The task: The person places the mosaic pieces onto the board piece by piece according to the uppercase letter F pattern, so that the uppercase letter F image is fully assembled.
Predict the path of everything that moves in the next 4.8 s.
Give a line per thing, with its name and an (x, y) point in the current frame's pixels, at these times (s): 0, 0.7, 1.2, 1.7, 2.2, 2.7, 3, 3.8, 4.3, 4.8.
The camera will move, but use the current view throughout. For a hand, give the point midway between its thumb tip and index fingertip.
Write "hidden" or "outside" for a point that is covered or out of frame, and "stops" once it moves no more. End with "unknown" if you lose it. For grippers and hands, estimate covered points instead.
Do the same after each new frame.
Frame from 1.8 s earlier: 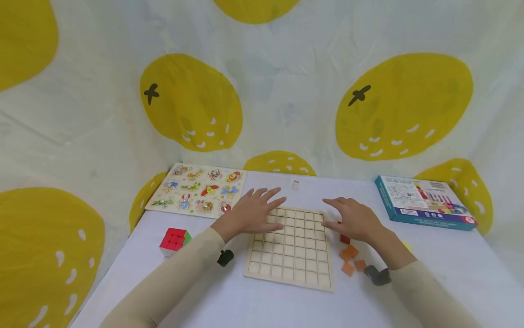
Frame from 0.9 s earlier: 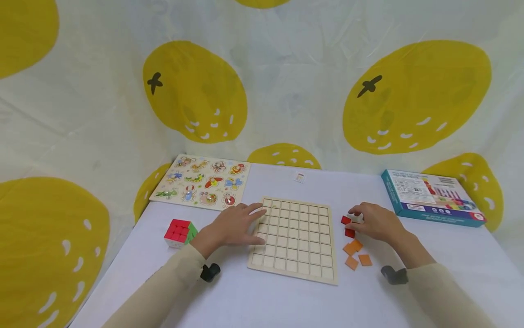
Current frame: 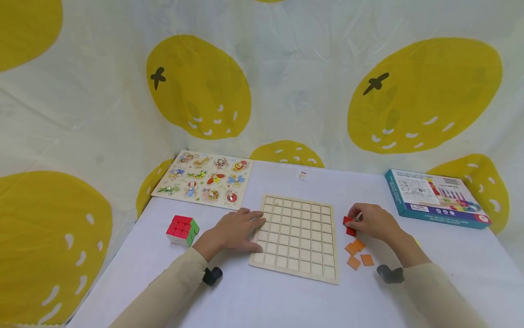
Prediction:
red square mosaic tile: (347, 220) (348, 219) (342, 207) (320, 208) (299, 207) (289, 208) stops
right hand: (353, 225) (352, 223) (347, 211) (326, 209) (305, 209) (294, 209) stops

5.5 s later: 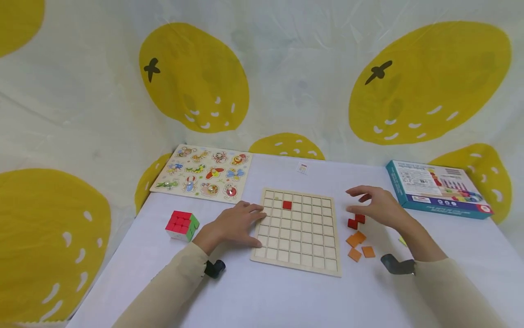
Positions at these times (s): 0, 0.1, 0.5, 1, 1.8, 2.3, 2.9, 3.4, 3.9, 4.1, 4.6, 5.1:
red square mosaic tile: (359, 219) (359, 219) (359, 219) (359, 219) (362, 216) (370, 205) (353, 203) (320, 201) (300, 203) (298, 205) stops
right hand: (351, 202) (359, 203) (367, 210) (366, 220) (369, 220) (376, 209) (360, 206) (326, 202) (306, 204) (304, 205) stops

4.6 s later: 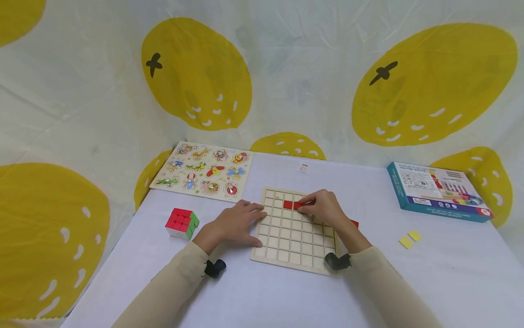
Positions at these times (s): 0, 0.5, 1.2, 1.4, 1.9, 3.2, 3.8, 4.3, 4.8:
red square mosaic tile: (355, 223) (355, 223) (355, 223) (355, 223) hidden (353, 224) (353, 224) (355, 222) (359, 211)
right hand: (304, 207) (303, 207) (304, 207) (304, 207) (310, 205) (359, 223) (359, 227) (359, 226) (360, 213)

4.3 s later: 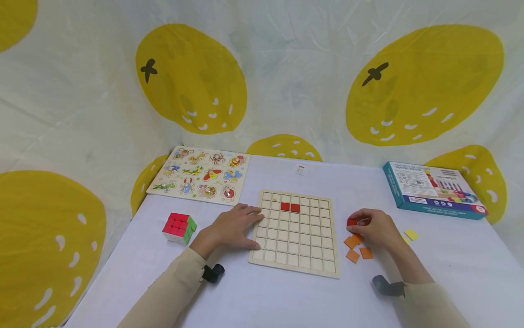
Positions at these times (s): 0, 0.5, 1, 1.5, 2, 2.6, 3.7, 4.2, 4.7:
red square mosaic tile: (352, 222) (355, 211) (346, 208) (327, 206) (309, 208) (305, 209) stops
right hand: (356, 226) (357, 213) (349, 208) (333, 206) (314, 208) (310, 210) (318, 207) (348, 212) (362, 230)

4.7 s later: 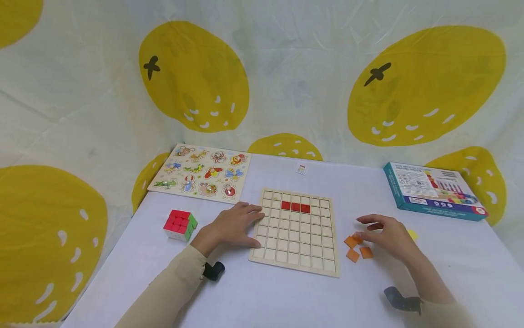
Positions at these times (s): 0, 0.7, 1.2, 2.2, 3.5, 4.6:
orange square mosaic tile: (358, 238) (358, 238) (360, 237) (354, 223) (290, 213) (285, 213)
right hand: (363, 229) (362, 239) (364, 242) (361, 225) (296, 216) (292, 217)

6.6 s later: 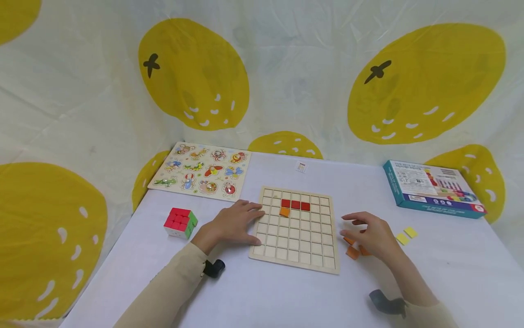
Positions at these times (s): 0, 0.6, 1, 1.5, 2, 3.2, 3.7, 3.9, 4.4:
orange square mosaic tile: (349, 239) (350, 238) (350, 237) (352, 234) (352, 222) (299, 217) (284, 220) stops
right hand: (347, 227) (354, 238) (356, 239) (356, 238) (357, 224) (305, 219) (289, 225) stops

